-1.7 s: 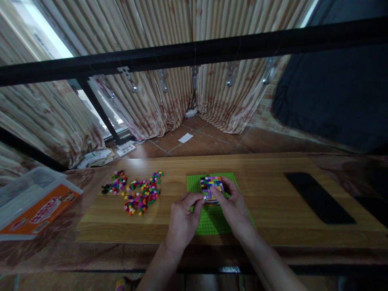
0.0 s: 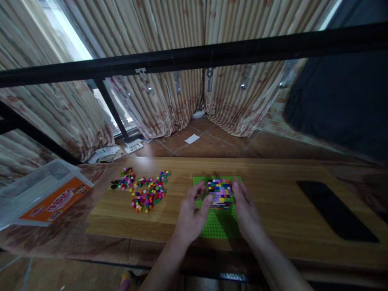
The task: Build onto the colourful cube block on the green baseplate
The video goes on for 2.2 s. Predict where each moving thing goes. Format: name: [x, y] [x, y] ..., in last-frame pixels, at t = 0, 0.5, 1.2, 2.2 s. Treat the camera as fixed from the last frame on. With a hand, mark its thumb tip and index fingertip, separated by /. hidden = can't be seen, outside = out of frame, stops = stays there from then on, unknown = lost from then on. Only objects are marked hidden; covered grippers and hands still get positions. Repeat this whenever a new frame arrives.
left hand: [210, 196]/[206, 184] [212, 185]/[214, 179] [216, 182]/[212, 178] [236, 175]/[224, 171]
right hand: [235, 183]/[232, 178] [226, 181]/[220, 176] [260, 177]/[240, 174] [277, 179]/[259, 183]

